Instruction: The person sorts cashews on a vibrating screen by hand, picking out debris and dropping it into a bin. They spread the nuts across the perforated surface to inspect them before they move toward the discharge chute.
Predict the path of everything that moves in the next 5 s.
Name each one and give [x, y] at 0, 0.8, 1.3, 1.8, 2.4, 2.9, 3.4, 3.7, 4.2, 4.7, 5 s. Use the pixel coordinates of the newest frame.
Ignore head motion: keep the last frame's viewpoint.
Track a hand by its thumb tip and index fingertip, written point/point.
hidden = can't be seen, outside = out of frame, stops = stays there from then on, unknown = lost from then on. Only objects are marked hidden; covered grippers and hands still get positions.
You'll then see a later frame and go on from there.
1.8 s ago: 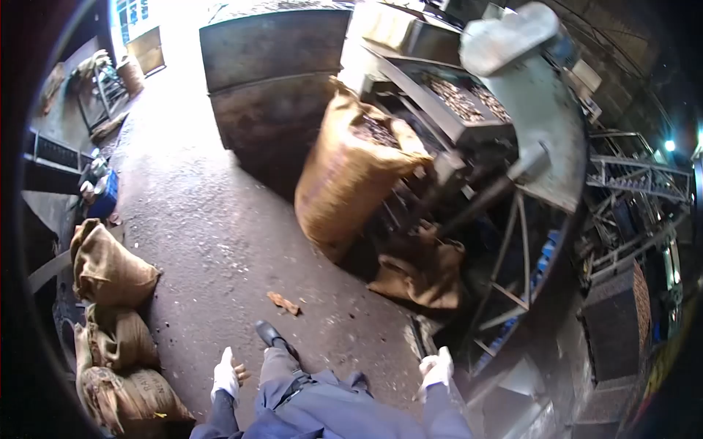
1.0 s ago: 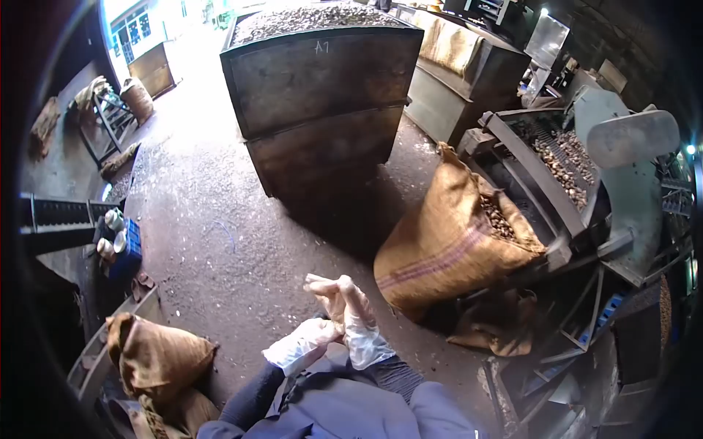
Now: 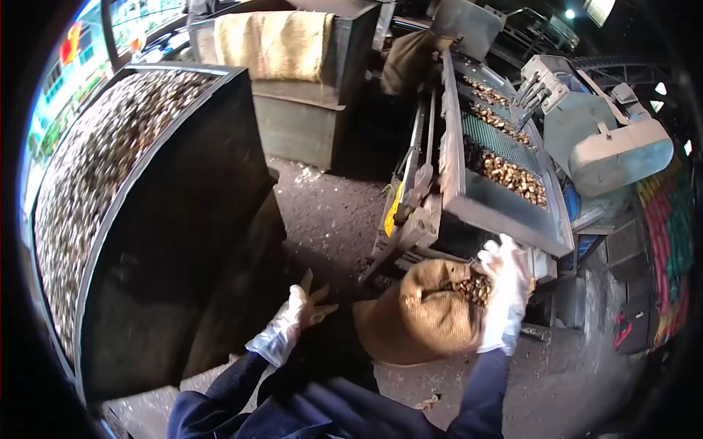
left hand: [295, 273]/[314, 273] [376, 148]/[373, 153] [421, 83]/[419, 77] [462, 100]/[459, 99] [462, 100]/[452, 95] [462, 100]/[457, 98] [460, 101]/[459, 98] [454, 104]/[452, 99] [460, 104]/[456, 99] [464, 101]/[453, 96] [463, 99]/[450, 96]
right hand: [511, 247]/[503, 238] [513, 173]/[522, 185] [499, 159]/[496, 171] [503, 143]/[505, 149] [510, 170]/[511, 179] [521, 157]/[523, 169] [525, 172]/[527, 183] [530, 171]/[532, 182] [510, 168]/[509, 179] [497, 135]/[492, 141] [500, 122]/[502, 140]

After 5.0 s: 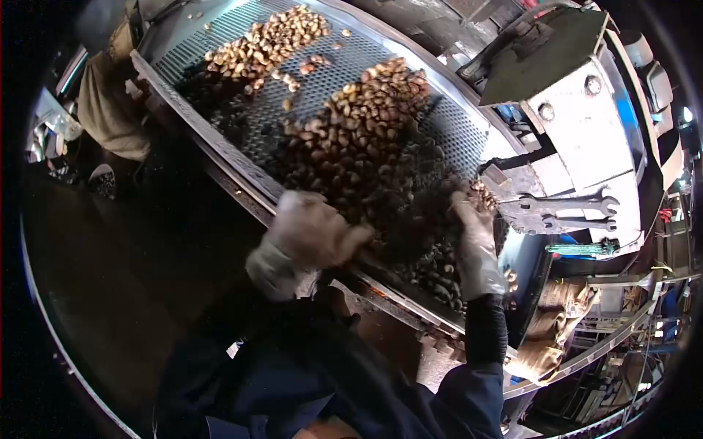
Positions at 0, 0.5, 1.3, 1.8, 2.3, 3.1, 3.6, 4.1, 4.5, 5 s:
tangled clump of dark, red and blue string debris: [437, 206] [416, 202] [426, 202] [386, 162] [429, 192] [176, 156] [300, 180] [302, 199] [297, 195] [272, 210]
left hand: [369, 232]/[326, 239] [355, 222]/[324, 232] [428, 236]/[426, 134] [368, 152]/[379, 145] [399, 206]/[395, 186] [164, 137]/[181, 119] [299, 189]/[309, 137] [311, 218]/[325, 152] [299, 222]/[316, 168] [280, 226]/[290, 197]
right hand: [456, 193]/[454, 189] [424, 215]/[430, 207] [447, 185]/[444, 186] [452, 215]/[452, 205] [441, 205]/[431, 187] [366, 157]/[374, 139] [281, 190]/[282, 174] [303, 198]/[304, 186] [310, 217]/[311, 203] [288, 222]/[284, 212]

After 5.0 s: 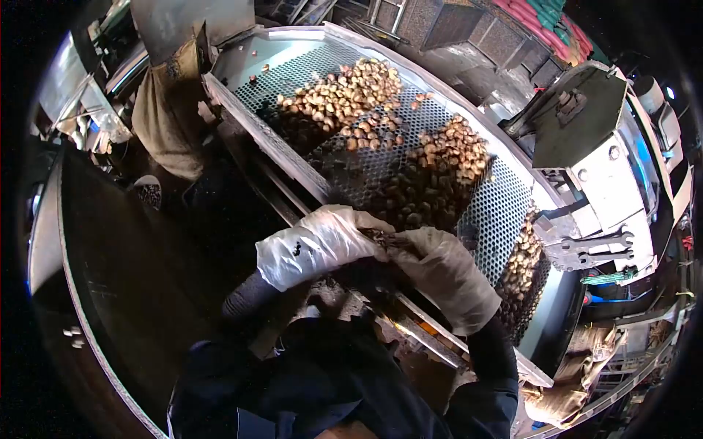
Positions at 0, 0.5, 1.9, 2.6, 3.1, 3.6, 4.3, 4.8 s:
tangled clump of dark, red and blue string debris: [379, 246] [374, 260] [167, 158] hidden hidden hidden hidden hidden
left hand: [387, 259]/[390, 237] [376, 255]/[373, 236] [176, 160]/[171, 153] [298, 178]/[269, 144] [431, 252]/[404, 264] [414, 239]/[401, 250] [414, 254]/[405, 261] [423, 243]/[405, 255]
right hand: [396, 256]/[392, 248] [403, 251]/[394, 238] [487, 267]/[497, 251] [539, 267]/[540, 252] [528, 231]/[530, 225] [504, 275]/[505, 263] [532, 241]/[520, 235] [509, 250]/[505, 247]

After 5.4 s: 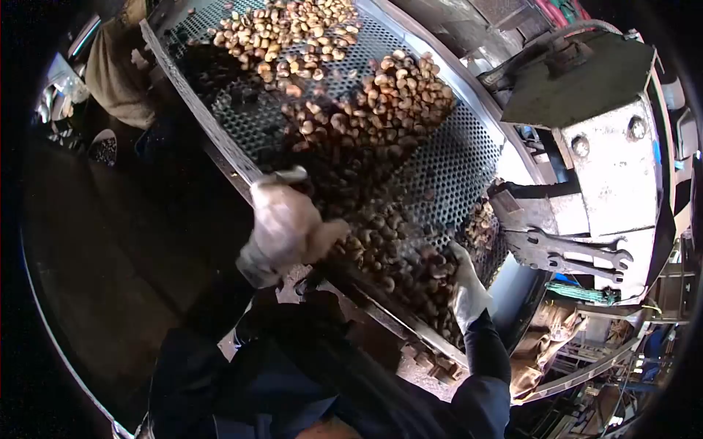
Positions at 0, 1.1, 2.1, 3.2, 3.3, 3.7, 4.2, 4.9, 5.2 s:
tangled clump of reddish-purple string debris: hidden hidden hidden hidden hidden hidden [460, 291] [439, 231] [437, 211]
left hand: [326, 206]/[302, 229] [319, 204]/[305, 217] [330, 210]/[306, 223] [226, 267]/[232, 275] [227, 270]/[231, 278] [226, 277]/[232, 286] [240, 275]/[243, 283] [309, 203]/[313, 186] [425, 217]/[443, 184]
right hand: [458, 241]/[440, 248] [445, 277]/[435, 274] [426, 280]/[422, 273] [430, 267]/[438, 251] [418, 283]/[423, 269] [437, 300]/[426, 290] [473, 268]/[460, 259] [413, 313]/[415, 296] [441, 287]/[426, 281]

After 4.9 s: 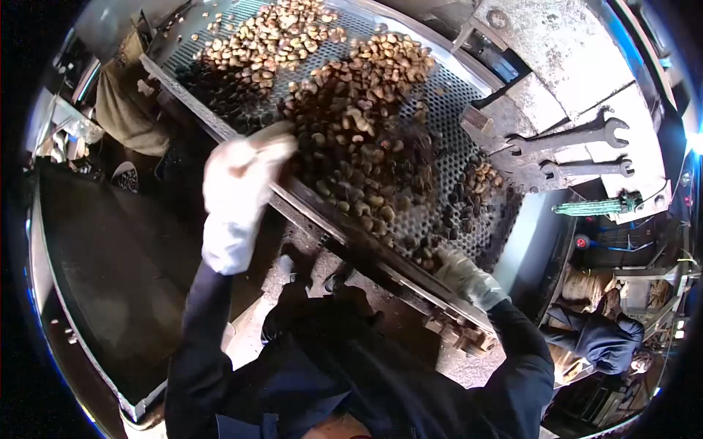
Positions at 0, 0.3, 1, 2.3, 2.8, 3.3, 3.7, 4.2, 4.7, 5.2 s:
tangled clump of reddish-purple string debris: [411, 160] [426, 161] [365, 91] [246, 79] [98, 121] hidden hidden hidden hidden hidden
left hand: [282, 150]/[285, 136] [418, 171]/[430, 137] [339, 71]/[347, 52] [233, 79]/[241, 73] [103, 140]/[102, 125] [164, 112]/[157, 101] [315, 158]/[291, 159] [318, 156]/[293, 163] [305, 153]/[290, 149] [308, 163]/[291, 167]
right hand: [423, 274]/[425, 258] [446, 239]/[433, 239] [455, 200]/[453, 186] [439, 226]/[429, 238] [485, 154]/[488, 148] [431, 229]/[434, 230] [429, 263]/[424, 270] [477, 165]/[476, 164] [423, 277]/[418, 278] [467, 177]/[448, 182]

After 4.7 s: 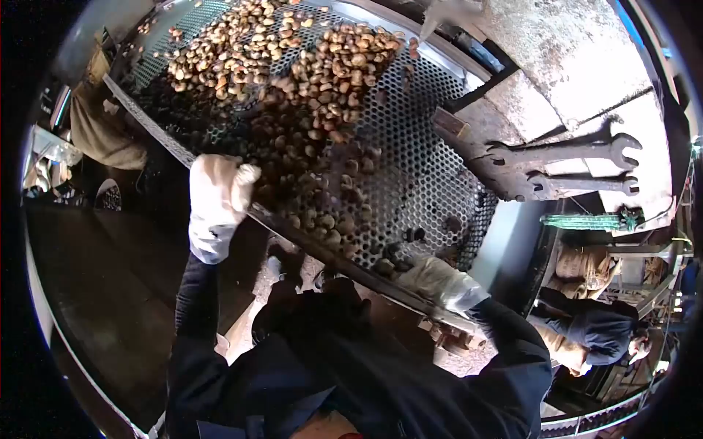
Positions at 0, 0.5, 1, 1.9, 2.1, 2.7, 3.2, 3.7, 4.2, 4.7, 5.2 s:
left hand: [261, 174]/[246, 172] [267, 184]/[251, 190] [256, 171]/[241, 183] [268, 181]/[253, 188] [264, 183]/[252, 184] [257, 175]/[245, 185] [275, 183]/[253, 196] [264, 177]/[243, 188] [271, 187]/[254, 195] [262, 176]/[242, 185] [272, 177]/[242, 195]
right hand: [406, 279]/[402, 280] [444, 182]/[424, 186] [394, 275]/[392, 266] [395, 268]/[394, 255] [395, 287]/[390, 282] [416, 225]/[416, 223] [413, 279]/[409, 284] [452, 143]/[458, 140] [403, 287]/[395, 281] [426, 189]/[416, 187] [396, 284]/[386, 280]

